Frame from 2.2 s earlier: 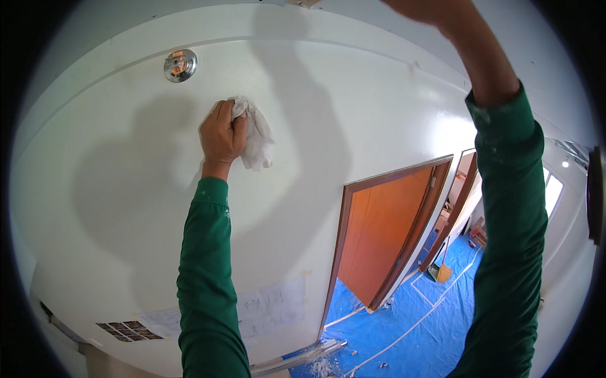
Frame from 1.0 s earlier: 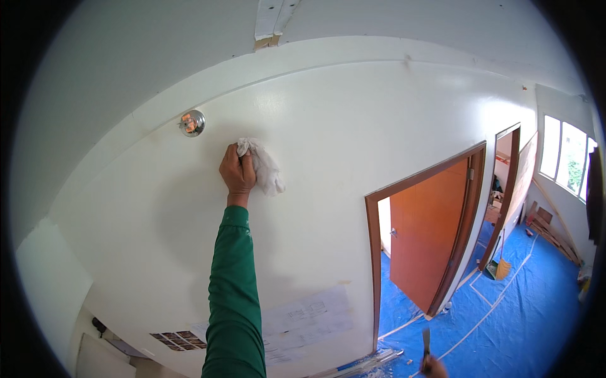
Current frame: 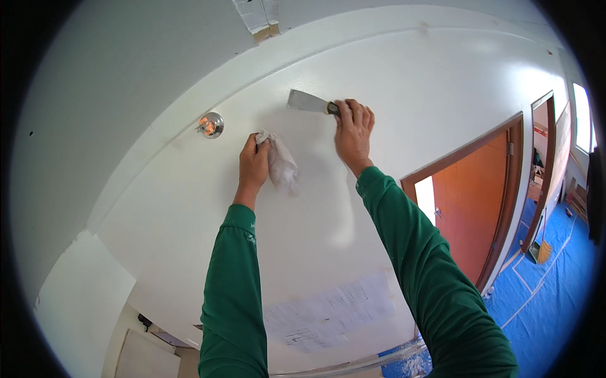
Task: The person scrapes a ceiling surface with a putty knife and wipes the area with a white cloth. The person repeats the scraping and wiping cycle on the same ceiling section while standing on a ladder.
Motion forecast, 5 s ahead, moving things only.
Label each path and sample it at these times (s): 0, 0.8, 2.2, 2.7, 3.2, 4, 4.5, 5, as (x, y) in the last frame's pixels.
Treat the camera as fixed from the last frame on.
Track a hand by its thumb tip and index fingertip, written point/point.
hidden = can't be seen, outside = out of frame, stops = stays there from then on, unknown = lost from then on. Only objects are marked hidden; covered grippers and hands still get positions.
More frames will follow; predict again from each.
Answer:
white cloth: (280, 163) (289, 75) (311, 62) (298, 83) (305, 48) (297, 36) (255, 71) (274, 31)
left hand: (266, 139)/(269, 136) (262, 29)/(266, 33) (277, 24)/(273, 27) (260, 43)/(271, 47) (276, 34)/(266, 33) (275, 37)/(268, 30) (229, 79)/(225, 71) (251, 42)/(255, 43)

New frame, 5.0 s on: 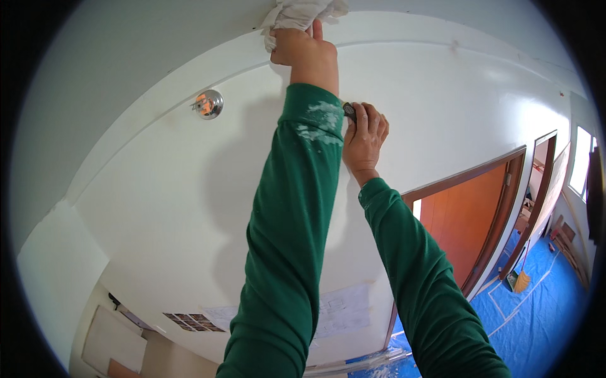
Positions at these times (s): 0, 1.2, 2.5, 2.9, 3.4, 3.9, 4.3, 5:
white cloth: (301, 13) (334, 46) (278, 137) stops
putty knife: (347, 110) (336, 104) outside outside hidden hidden hidden outside
left hand: (274, 20)/(277, 23) (282, 20)/(278, 6) (256, 115)/(264, 116) (257, 114)/(264, 116) stops
right hand: (354, 121)/(356, 104) (353, 119)/(355, 103) outside outside outside outside outside outside

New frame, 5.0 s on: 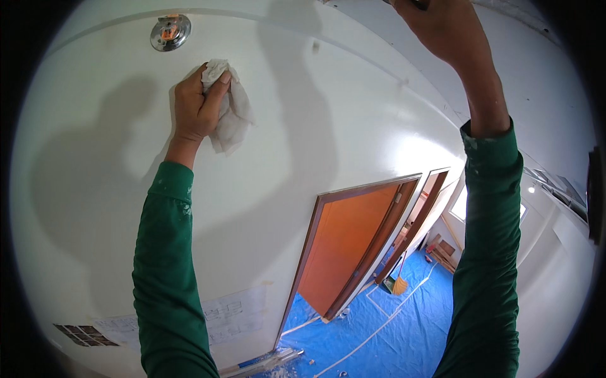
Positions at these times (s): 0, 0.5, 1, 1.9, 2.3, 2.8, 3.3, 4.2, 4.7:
putty knife: (412, 3) (412, 4) (404, 4) (391, 3) (388, 4) (386, 0) hidden hidden hidden
right hand: outside outside outside (385, 1)/(380, 0) (378, 1)/(375, 2) outside outside (367, 4)/(362, 3) outside

